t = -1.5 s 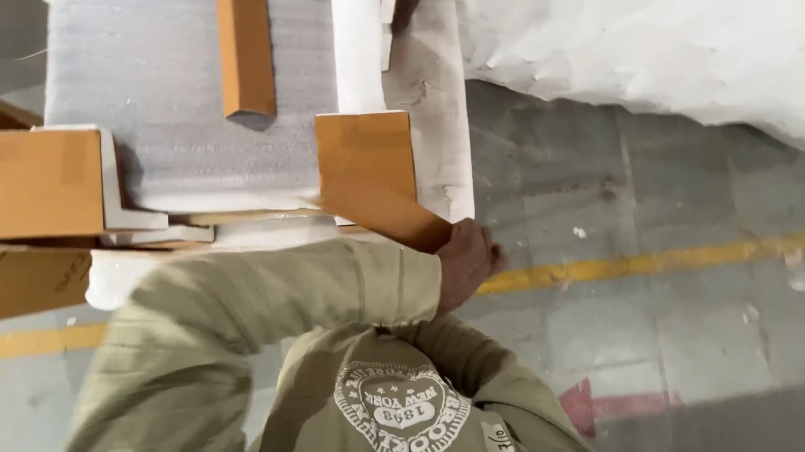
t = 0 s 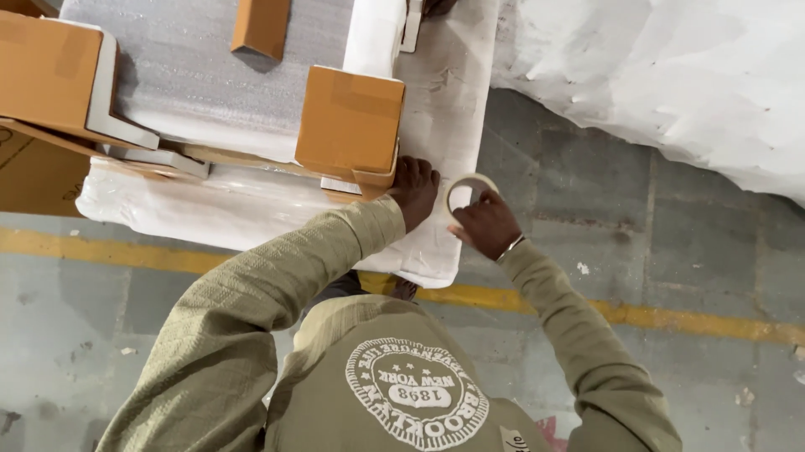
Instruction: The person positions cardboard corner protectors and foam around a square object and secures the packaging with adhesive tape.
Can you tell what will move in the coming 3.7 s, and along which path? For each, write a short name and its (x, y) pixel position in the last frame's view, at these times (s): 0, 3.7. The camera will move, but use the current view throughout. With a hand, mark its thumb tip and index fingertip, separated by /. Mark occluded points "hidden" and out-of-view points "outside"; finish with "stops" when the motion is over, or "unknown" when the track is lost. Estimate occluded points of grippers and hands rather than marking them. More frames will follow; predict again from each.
brown cardboard edge protector: (375, 183) (511, 210)
left hand: (420, 192)/(417, 180) (192, 211)/(121, 94)
right hand: (451, 230)/(462, 218) (403, 393)/(409, 397)

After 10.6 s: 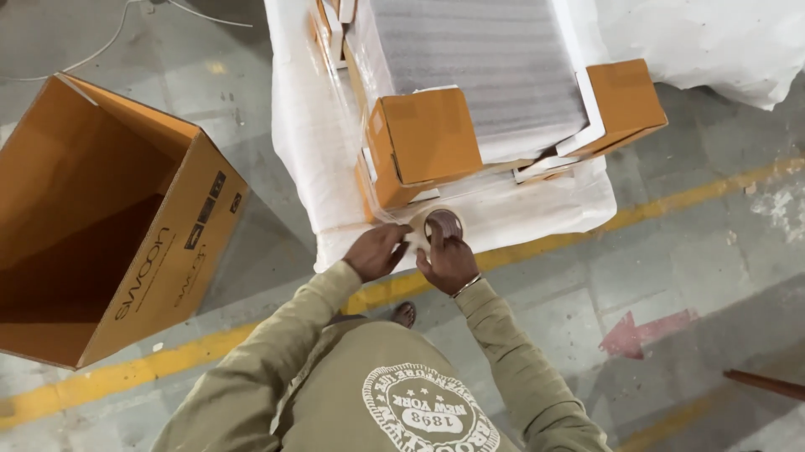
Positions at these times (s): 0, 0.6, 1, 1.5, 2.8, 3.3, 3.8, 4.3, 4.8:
clear tape roll: (438, 229) (471, 256) (460, 303) (490, 333) (510, 346) (529, 313) (543, 288) (527, 255) (434, 231)
left hand: (405, 250)/(409, 228) (431, 243)/(434, 240) (435, 226)/(436, 225) (424, 252)/(435, 227) (439, 228)/(447, 209) (524, 300)/(514, 293) (527, 267)/(519, 263) (557, 255)/(573, 251) (497, 160)/(492, 146)
right hand: (418, 251)/(430, 219) (433, 254)/(437, 253) (440, 289)/(443, 289) (477, 318)/(475, 315) (495, 328)/(493, 323) (516, 320)/(529, 285) (524, 303)/(562, 268) (542, 272)/(534, 226) (499, 230)/(489, 187)

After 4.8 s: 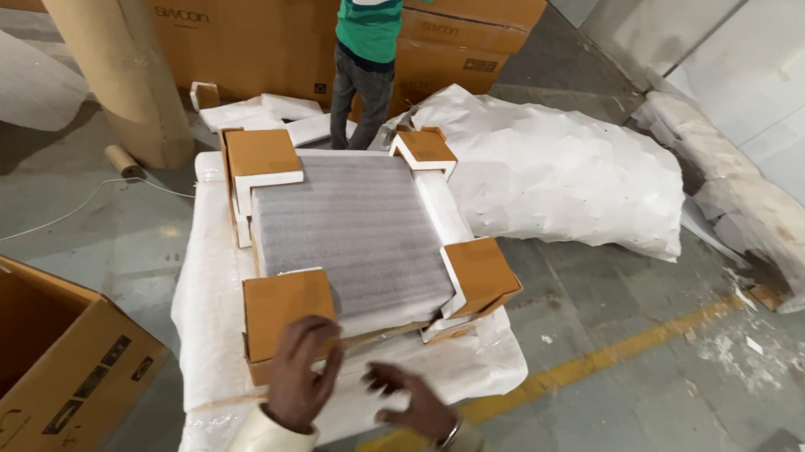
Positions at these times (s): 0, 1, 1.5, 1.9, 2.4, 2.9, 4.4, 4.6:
clear tape roll: (270, 434) (288, 394) (302, 391) (294, 395) (368, 217) (392, 157) (261, 416) (246, 436)
left hand: (343, 345)/(335, 332) (328, 324)/(283, 309) (326, 312)/(287, 300) (323, 310)/(284, 295) (430, 170)/(415, 162) (441, 152)/(424, 123) (282, 286)/(245, 270) (256, 301)/(230, 290)
right hand: (377, 417)/(371, 364) (403, 166)/(434, 136) (400, 165)/(431, 136) (419, 156)/(435, 142) (474, 314)/(491, 312) (477, 308)/(496, 310) (511, 298)/(508, 301) (523, 268)/(512, 267)

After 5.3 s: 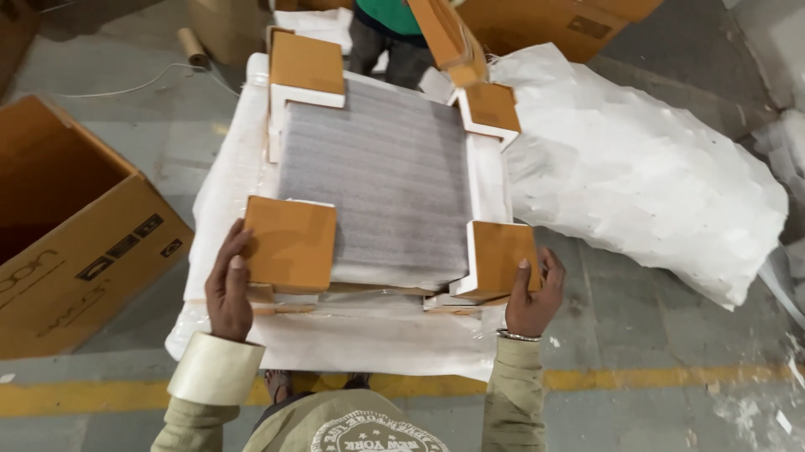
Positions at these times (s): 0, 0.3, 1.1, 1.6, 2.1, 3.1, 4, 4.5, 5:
clear tape roll: (216, 368) (214, 368) (191, 361) (165, 357) (147, 277) (132, 284) (104, 322) (106, 310) (112, 330)
brown cardboard edge protector: hidden hidden (410, 197) (402, 173) (253, 101) (272, 153) (264, 144) (268, 136) (269, 150)
tan cardboard edge protector: hidden (376, 163) (376, 163) (376, 163) (376, 163) (376, 163) (376, 163) (376, 163) (399, 123)
left hand: (237, 260)/(248, 234) (238, 256)/(253, 233) (248, 262)/(255, 238) (243, 262)/(244, 237) (262, 200)/(255, 151) (216, 201)/(233, 196) (225, 287)/(222, 244) (234, 284)/(230, 238) (237, 290)/(230, 248)
right hand: (526, 260)/(541, 249) (477, 227)/(477, 215) (399, 225)/(416, 207) (413, 228)/(422, 233) (265, 269)/(277, 257) (222, 210)/(272, 176) (236, 218)/(252, 168) (321, 200)/(349, 169) (395, 197)/(413, 194)

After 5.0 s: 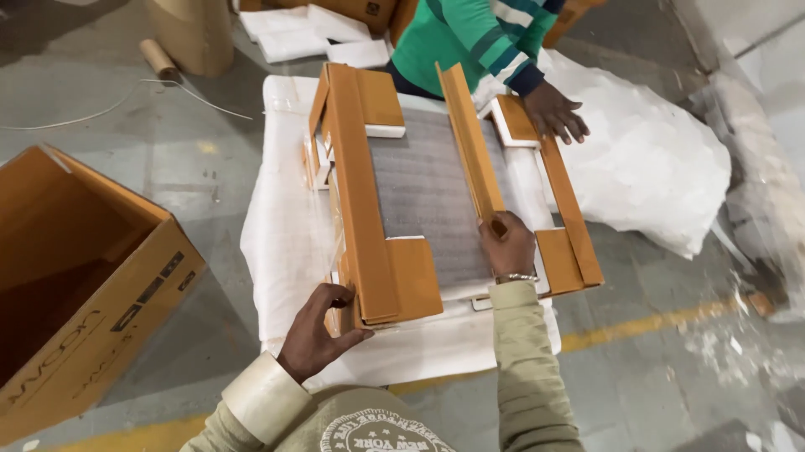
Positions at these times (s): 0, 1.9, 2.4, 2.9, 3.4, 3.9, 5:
clear tape roll: (267, 397) outside outside outside outside hidden (512, 265)
brown cardboard edge protector: (360, 191) (360, 226) stops
tan cardboard edge protector: (472, 151) (535, 341) (524, 330) (499, 315) (473, 315) (496, 319) (481, 315)
left hand: (367, 334)/(350, 294) (408, 359)/(401, 332) (396, 348)/(380, 331) (383, 343)/(330, 351) (339, 337)/(323, 308) (416, 327)/(393, 298) (582, 301)/(598, 283)

